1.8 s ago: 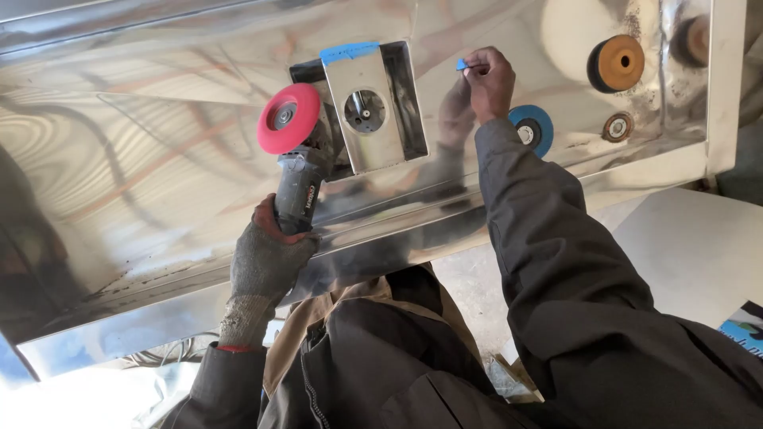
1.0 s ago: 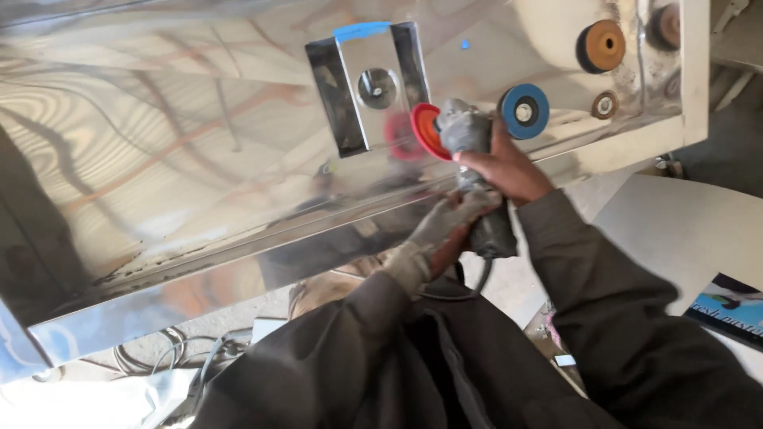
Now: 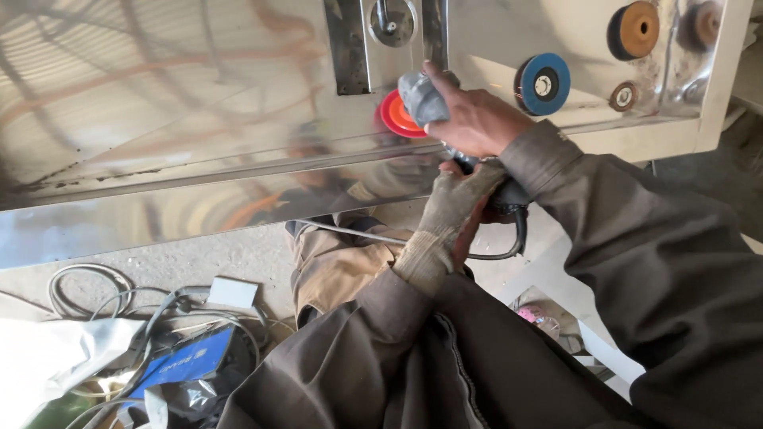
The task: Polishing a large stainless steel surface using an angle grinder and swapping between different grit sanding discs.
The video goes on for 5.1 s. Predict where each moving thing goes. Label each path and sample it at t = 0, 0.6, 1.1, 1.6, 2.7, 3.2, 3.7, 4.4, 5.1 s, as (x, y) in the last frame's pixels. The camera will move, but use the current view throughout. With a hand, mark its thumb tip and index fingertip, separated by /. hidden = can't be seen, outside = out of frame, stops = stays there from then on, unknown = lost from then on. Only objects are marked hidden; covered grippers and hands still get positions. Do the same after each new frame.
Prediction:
angle grinder with red disc: (451, 137) (419, 134) (415, 130) (482, 122) (437, 134) (417, 138) (447, 135) (423, 134) (424, 130)
left hand: (494, 204)/(497, 187) (465, 178)/(473, 183) (463, 155)/(439, 161) (519, 148)/(503, 148) (487, 165)/(467, 168) (464, 172)/(442, 177) (488, 172)/(474, 175) (470, 175)/(456, 178) (469, 169)/(457, 159)
right hand: (432, 127)/(433, 65) (397, 128)/(391, 59) (391, 123)/(390, 57) (461, 107)/(471, 49) (419, 132)/(420, 66) (400, 134)/(392, 67) (425, 133)/(432, 64) (405, 131)/(405, 66) (405, 129)/(409, 59)

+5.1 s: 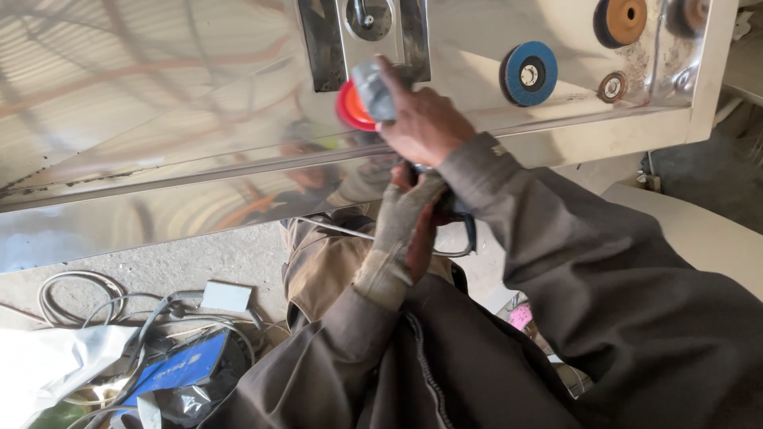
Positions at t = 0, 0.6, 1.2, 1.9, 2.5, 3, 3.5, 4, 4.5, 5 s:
angle grinder with red disc: (398, 129) (430, 126) (446, 128) (437, 136) (449, 135) (428, 138) (396, 140) (396, 132) (445, 123) (423, 139)
left hand: (444, 168)/(432, 157) (472, 170)/(460, 158) (479, 169)/(471, 154) (476, 181)/(467, 172) (479, 193)/(476, 169) (474, 184)/(461, 174) (447, 189)/(441, 167) (429, 208)/(437, 164) (478, 172)/(469, 157) (457, 203)/(449, 167)
right hand: (380, 127)/(382, 56) (415, 122)/(421, 57) (434, 122)/(444, 59) (422, 128)/(427, 66) (438, 133)/(439, 68) (416, 132)/(415, 68) (391, 138)/(379, 71) (388, 132)/(380, 65) (430, 119)/(443, 53) (410, 143)/(417, 82)

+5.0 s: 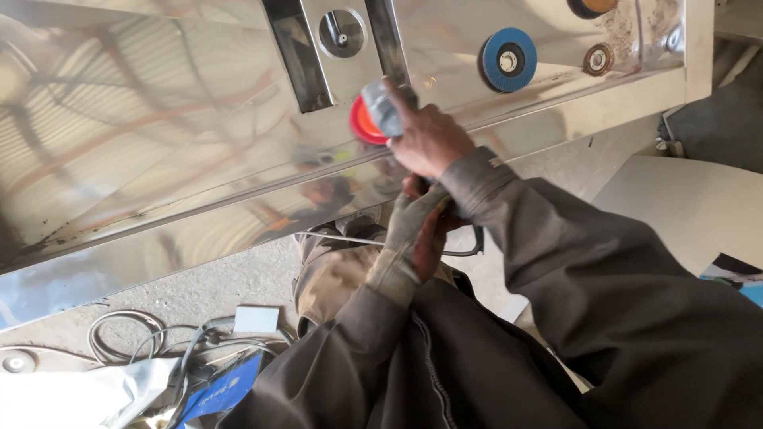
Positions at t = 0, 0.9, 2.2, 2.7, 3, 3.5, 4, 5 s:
angle grinder with red disc: (403, 143) (401, 139) (112, 192) (127, 194) (127, 195) (108, 192) (105, 180) (123, 174)
small blue piece: hidden hidden hidden (351, 99) (346, 103) (336, 109) (376, 74) (444, 14)
left hand: (443, 199)/(432, 166) (447, 183)/(441, 168) (187, 263)/(190, 211) (183, 273)/(193, 215) (174, 269)/(192, 217) (153, 269)/(177, 216) (151, 261)/(174, 210) (164, 255)/(186, 202)
right hand: (392, 149)/(389, 91) (402, 143)/(383, 80) (399, 54)/(392, 56) (374, 103)/(361, 101) (337, 103)/(336, 114) (344, 100)/(340, 104) (364, 73)/(356, 81) (446, 15)/(447, 5)

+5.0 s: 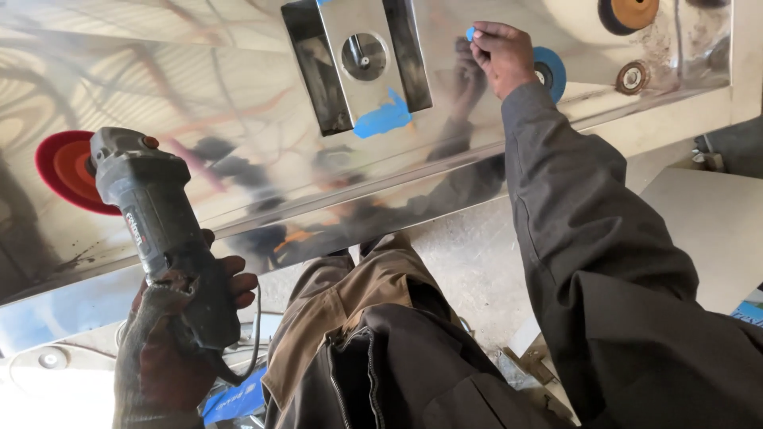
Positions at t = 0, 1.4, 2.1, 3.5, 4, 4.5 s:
angle grinder with red disc: (149, 214) (356, 136) (366, 70) outside outside outside
small blue piece: (471, 33) (498, 18) (498, 18) hidden hidden hidden
left hand: (186, 296)/(209, 237) (343, 275)/(309, 193) (378, 197)/(368, 160) outside outside outside
right hand: (473, 35)/(474, 26) (352, 108)/(351, 117) (351, 66)/(391, 24) outside outside outside

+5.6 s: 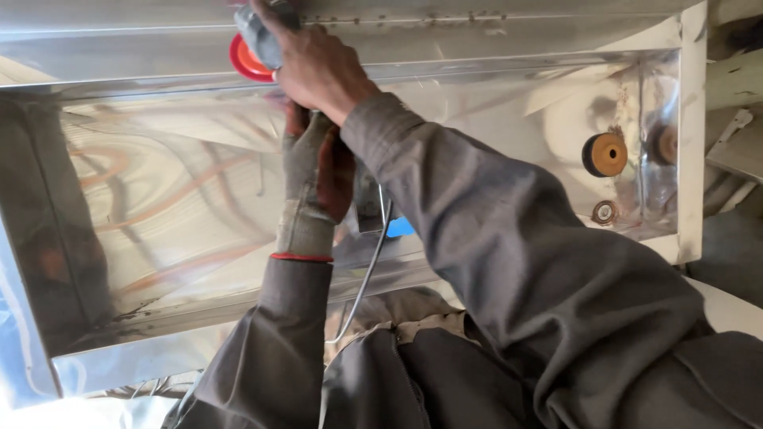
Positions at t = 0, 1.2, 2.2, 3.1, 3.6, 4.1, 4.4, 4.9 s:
angle grinder with red disc: (284, 72) (385, 65) (540, 59) (399, 70) (460, 67) (349, 62) (298, 68) (459, 62)
left hand: (333, 125)/(317, 76) (437, 109)/(415, 89) (565, 108)/(555, 61) (442, 126)/(428, 93) (460, 130)/(464, 70) (317, 108)/(334, 84) (255, 113)/(283, 72) (445, 88)/(464, 69)
right hand: (291, 70)/outside (384, 70)/outside (524, 56)/outside (398, 74)/(388, 1) (458, 56)/(451, 72) (343, 56)/(336, 53) (299, 66)/(305, 73) (459, 60)/(450, 68)

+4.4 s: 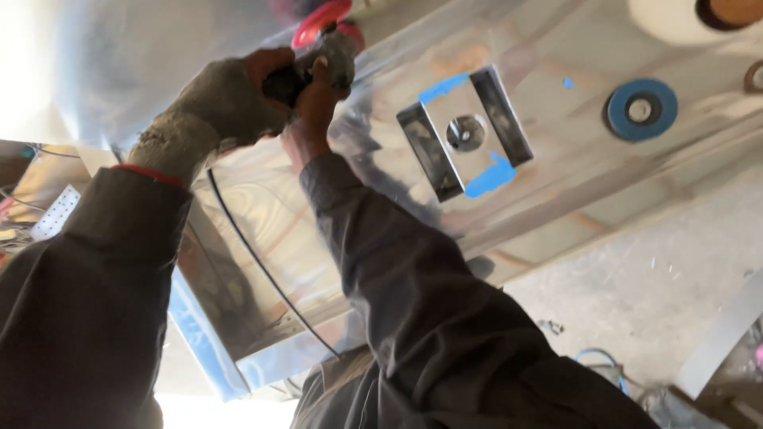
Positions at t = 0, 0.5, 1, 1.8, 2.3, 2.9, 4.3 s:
angle grinder with red disc: (318, 62) outside outside outside outside outside outside
left hand: (287, 109)/(301, 67) (460, 6)/outside outside (487, 26)/outside (437, 47)/(439, 22) (494, 1)/outside (475, 19)/outside
right hand: (323, 64)/(334, 71) outside outside outside outside/(443, 18) outside outside

